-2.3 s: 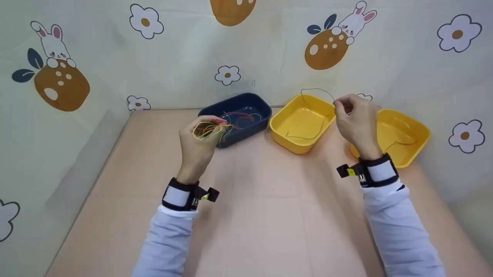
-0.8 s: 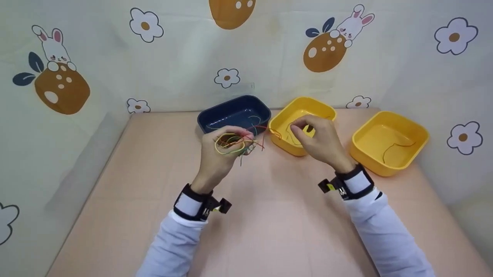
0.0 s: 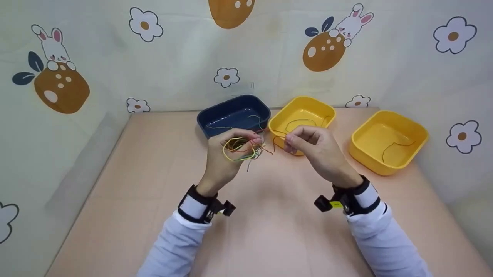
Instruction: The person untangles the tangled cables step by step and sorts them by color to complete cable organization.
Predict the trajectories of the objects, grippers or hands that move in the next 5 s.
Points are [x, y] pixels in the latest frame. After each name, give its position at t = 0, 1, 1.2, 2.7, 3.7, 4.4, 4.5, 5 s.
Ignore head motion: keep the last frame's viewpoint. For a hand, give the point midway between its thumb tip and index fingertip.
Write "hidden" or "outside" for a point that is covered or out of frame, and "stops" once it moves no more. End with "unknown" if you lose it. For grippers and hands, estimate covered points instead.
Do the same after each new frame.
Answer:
tangled bundle of colored cables: [243, 148] [236, 146] [237, 146] [225, 142] [233, 157] [228, 148] stops
thin red cable: [271, 132] [267, 141] [270, 142] [275, 126] [296, 128] [372, 97] [381, 105] [387, 127]
left hand: [256, 142] [246, 139] [246, 140] [238, 138] [249, 159] [242, 143] stops
right hand: [283, 143] [281, 152] [283, 155] [312, 128] [344, 106] [405, 109] [416, 111] [422, 124]

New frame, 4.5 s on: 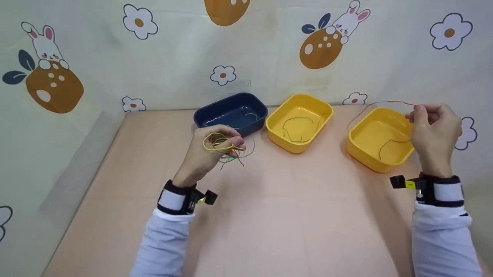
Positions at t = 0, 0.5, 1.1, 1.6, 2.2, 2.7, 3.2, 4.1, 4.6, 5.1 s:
tangled bundle of colored cables: [225, 146] [226, 147] [230, 148] [232, 146] [236, 147] [237, 147] [238, 149] [237, 153] stops
thin red cable: [378, 102] [384, 125] [374, 133] stops
thin green cable: hidden hidden hidden hidden [254, 143] [266, 144] [271, 140] [284, 129] [283, 124] [294, 111]
left hand: [239, 142] [240, 143] [244, 144] [246, 139] [248, 136] [251, 142] [253, 146] [255, 147] [250, 140] [249, 145]
right hand: [413, 108] [419, 121] [393, 129] [322, 119] [257, 145] [274, 133] [285, 123] [315, 105] [322, 104] [336, 100]

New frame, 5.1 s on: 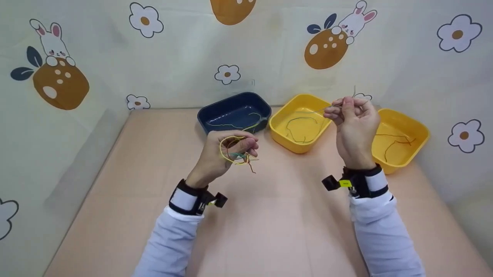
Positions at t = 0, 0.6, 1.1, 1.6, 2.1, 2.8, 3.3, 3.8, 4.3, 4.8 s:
tangled bundle of colored cables: [238, 150] [223, 139] [225, 140] [229, 141] [232, 142] [237, 141] [245, 146] [240, 142] [224, 134] [223, 136]
thin green cable: [300, 110] [323, 114] [305, 111] [296, 130] [301, 125] stops
thin yellow cable: hidden hidden hidden hidden hidden [253, 142] [266, 140] [267, 140] [268, 118] [272, 123]
left hand: [253, 145] [237, 133] [239, 133] [243, 135] [243, 134] [249, 134] [253, 140] [244, 136] [229, 128] [229, 133]
right hand: [341, 101] [351, 97] [313, 112] [293, 129] [268, 137] [258, 148] [277, 132] [295, 120] [315, 113] [320, 117]

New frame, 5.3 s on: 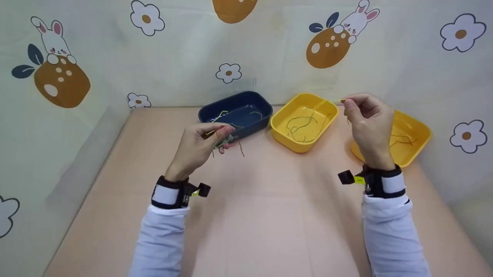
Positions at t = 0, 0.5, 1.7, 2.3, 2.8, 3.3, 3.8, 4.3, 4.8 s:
tangled bundle of colored cables: [223, 137] [207, 129] [209, 129] [234, 138] [241, 142] [238, 142] [225, 141] [224, 141] [222, 141]
thin yellow cable: [293, 110] [291, 98] [242, 103] [242, 111] stops
thin red cable: hidden hidden hidden [241, 133] [253, 140] [259, 140] [265, 128] [273, 124] [281, 122]
left hand: [229, 133] [213, 119] [214, 119] [239, 128] [246, 132] [246, 135] [236, 136] stops
right hand: [341, 103] [320, 104] [228, 124] [252, 141] [258, 153] [272, 142] [298, 127] [316, 114] [325, 110]

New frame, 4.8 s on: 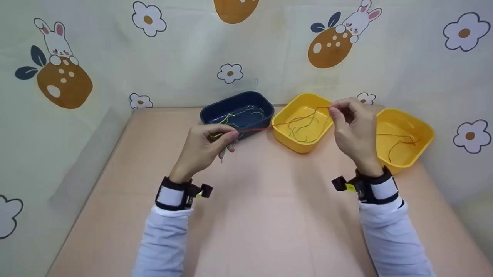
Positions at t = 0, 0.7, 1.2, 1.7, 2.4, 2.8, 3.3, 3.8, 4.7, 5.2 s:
tangled bundle of colored cables: [223, 142] [222, 139] [227, 141] [232, 143] [239, 147] [243, 148] [244, 146] [245, 146] hidden hidden
thin red cable: [284, 123] [354, 103] [402, 121] [384, 130] stops
thin green cable: hidden hidden hidden [241, 150] [249, 155] [254, 156] [256, 151] [264, 143] [275, 130] [279, 127]
thin yellow cable: hidden hidden hidden [230, 135] [233, 140] [238, 142] [239, 140] [235, 140] [250, 134] [247, 126]
left hand: [235, 138] [231, 135] [236, 138] [241, 141] [246, 141] [250, 141] [253, 139] [253, 141] [241, 134] [237, 126]
right hand: [327, 111] [381, 114] [420, 130] [389, 143] [336, 126] [279, 136] [261, 157] [278, 142] [303, 127] [307, 124]

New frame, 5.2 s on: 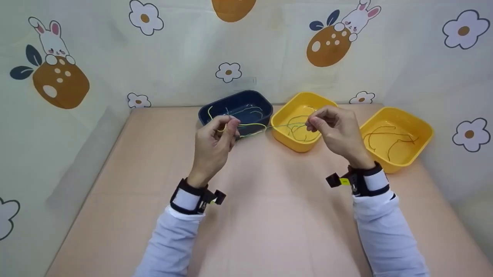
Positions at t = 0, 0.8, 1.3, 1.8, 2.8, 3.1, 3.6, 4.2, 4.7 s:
thin green cable: [277, 126] [280, 123] [281, 121] [280, 118] [293, 105] [311, 95] [312, 110] [300, 110] [302, 108]
thin yellow cable: [245, 125] [246, 127] [246, 123] [243, 116] [217, 110] [223, 115] [232, 122] [240, 124] [251, 126]
left hand: [235, 126] [234, 129] [224, 121] [215, 114] [192, 110] [197, 110] [208, 112] [218, 115] [227, 119]
right hand: [306, 123] [309, 118] [307, 120] [308, 120] [335, 107] [347, 103] [331, 110] [296, 130] [272, 133]

